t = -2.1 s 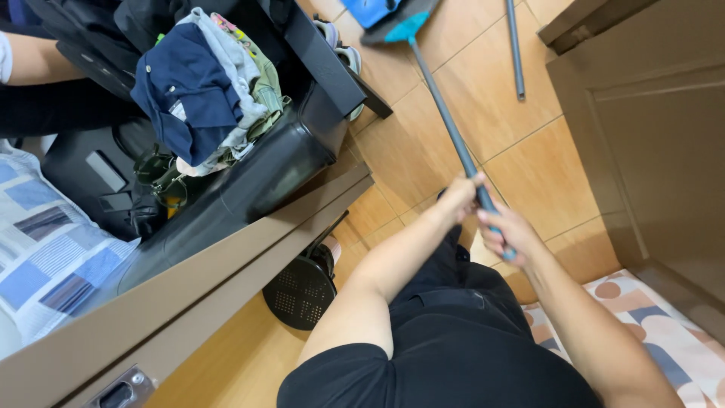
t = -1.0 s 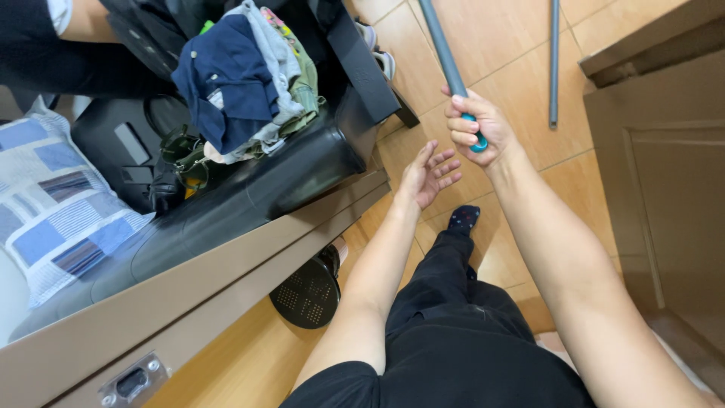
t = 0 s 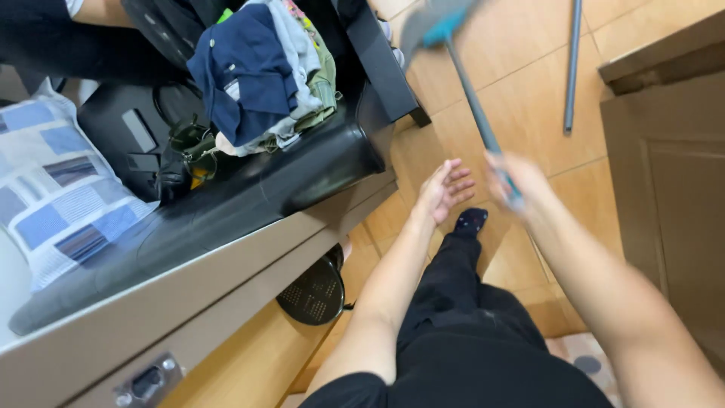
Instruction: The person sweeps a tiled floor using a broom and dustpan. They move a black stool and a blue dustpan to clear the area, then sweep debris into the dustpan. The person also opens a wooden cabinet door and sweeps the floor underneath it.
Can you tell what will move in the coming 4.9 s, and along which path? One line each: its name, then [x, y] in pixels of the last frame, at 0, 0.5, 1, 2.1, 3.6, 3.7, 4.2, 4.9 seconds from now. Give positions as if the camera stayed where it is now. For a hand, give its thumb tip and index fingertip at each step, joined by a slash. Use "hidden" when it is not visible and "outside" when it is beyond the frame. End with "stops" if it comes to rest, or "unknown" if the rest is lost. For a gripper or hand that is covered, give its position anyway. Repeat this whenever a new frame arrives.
gray and teal broom: [472, 102] [472, 135] [501, 237] [492, 221] [502, 156] [485, 153] [527, 104] [503, 133]
flat mop with gray pole: [573, 51] [573, 51] [573, 51] [573, 51] [532, 128] [499, 111] [500, 1] [500, 1]
left hand: [444, 166]/[458, 165] [447, 186]/[460, 186] [483, 261]/[505, 262] [507, 245]/[507, 253] [505, 177]/[496, 189] [491, 173]/[485, 188] [515, 117]/[506, 131] [485, 160]/[484, 171]
right hand: [492, 159]/[496, 174] [476, 188]/[479, 198] [489, 326]/[495, 313] [500, 322]/[501, 321] [462, 227]/[480, 220] [457, 231]/[477, 217] [467, 153]/[495, 144] [446, 215]/[476, 192]

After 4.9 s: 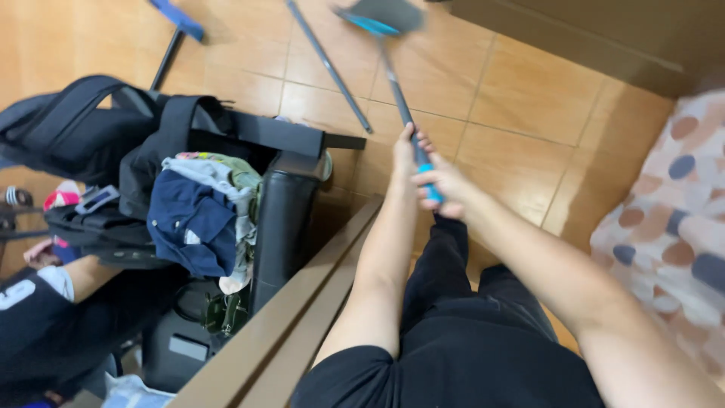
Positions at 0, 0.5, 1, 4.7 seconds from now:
gray and teal broom: [398, 93] [571, 201] [708, 285] outside
left hand: [415, 121]/[423, 128] [573, 224]/[567, 239] [681, 301]/[673, 313] unknown
right hand: [417, 178]/[421, 143] [588, 326]/[588, 301] outside/[712, 402] outside

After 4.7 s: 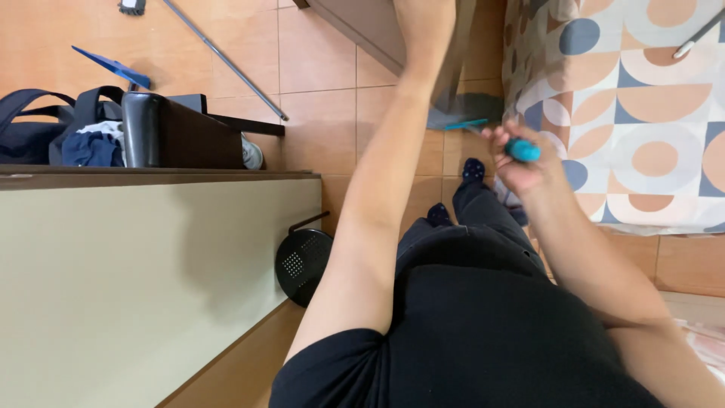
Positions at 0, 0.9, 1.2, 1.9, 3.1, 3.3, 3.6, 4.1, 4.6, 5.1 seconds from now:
gray and teal broom: [481, 131] [438, 49] [442, 76] [341, 28] [347, 13] [343, 48] [379, 26] [377, 103] [356, 73] [405, 122]
brown paneled door: hidden [289, 74] [269, 87] [226, 115] [220, 119] [219, 121] [241, 110] [254, 107] [241, 122] [298, 133]
right hand: [510, 124]/[505, 127] [442, 109]/[447, 110] [436, 120]/[442, 118] [356, 59]/[359, 56] [374, 66]/[373, 55] [373, 80]/[371, 72] [421, 76]/[421, 72] [394, 147]/[392, 143] [382, 123]/[380, 110] [450, 194]/[448, 173]

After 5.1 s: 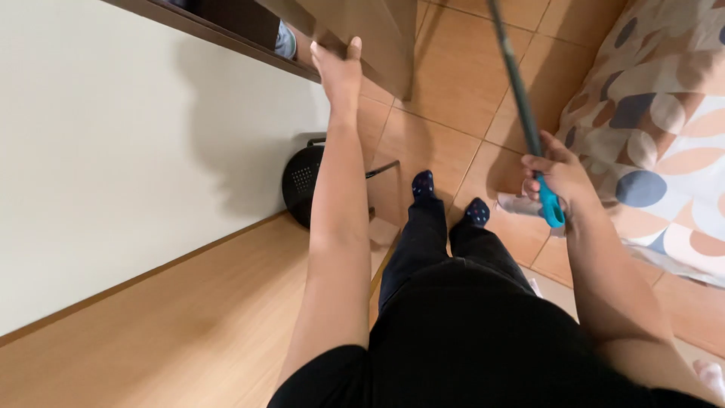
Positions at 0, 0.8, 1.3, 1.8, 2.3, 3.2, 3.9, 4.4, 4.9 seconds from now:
gray and teal broom: [510, 62] [524, 106] [565, 172] [529, 185] [502, 138] outside outside [377, 5] outside
brown paneled door: [362, 32] [441, 42] [485, 42] [543, 1] stops
left hand: [358, 42]/[309, 41] [453, 9]/outside [494, 88]/[481, 90] [526, 190]/[520, 198] [508, 149]/[513, 153] outside [386, 23]/[393, 29] [423, 35]/[429, 51] outside
right hand: [524, 167]/[528, 142] [551, 178]/[551, 171] [529, 229]/[542, 225] [503, 240]/[495, 236] [488, 154]/[494, 159] outside [367, 18]/[358, 32] [379, 18]/[369, 31] outside

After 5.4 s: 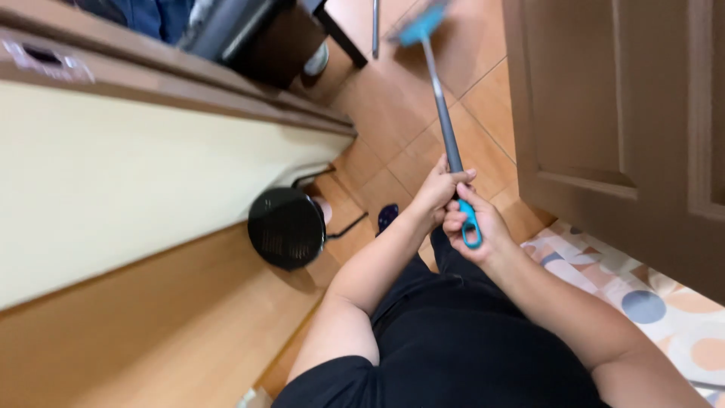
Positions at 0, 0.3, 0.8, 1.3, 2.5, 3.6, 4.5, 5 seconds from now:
gray and teal broom: [441, 104] [455, 87] [423, 158] [421, 177] [434, 23] outside outside outside
left hand: [469, 168]/[461, 152] [442, 147]/[447, 145] [424, 207]/[428, 200] [428, 250]/[432, 242] [437, 109]/[433, 105] [361, 16]/[369, 23] outside outside
right hand: [464, 184]/[462, 194] [470, 130]/[462, 140] [441, 239]/[445, 234] [447, 237]/[451, 235] [446, 138]/[447, 134] outside outside outside

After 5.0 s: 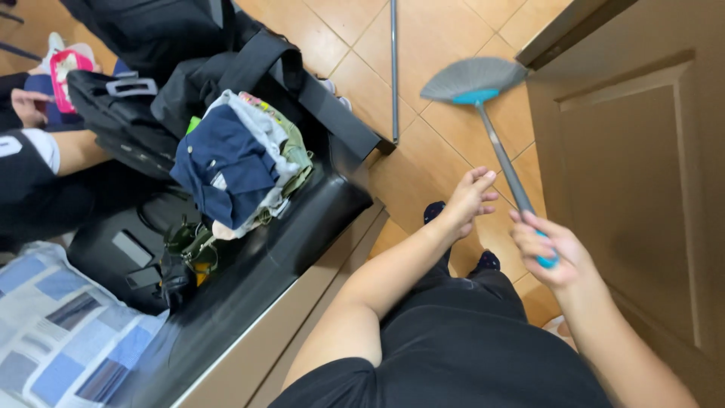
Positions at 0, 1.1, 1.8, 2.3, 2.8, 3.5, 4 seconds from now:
gray and teal broom: [498, 153] outside outside outside [432, 42] [378, 67] [432, 160]
left hand: [491, 174]/[488, 169] [499, 59]/[497, 66] [511, 27]/[514, 36] [485, 63]/[492, 68] [422, 126]/[440, 130] [397, 152]/[417, 150] [444, 177]/[459, 184]
right hand: [534, 211]/[518, 210] [524, 25]/[523, 29] outside [541, 76]/[536, 67] [435, 129]/[438, 130] [411, 142]/[414, 140] [473, 243]/[475, 238]

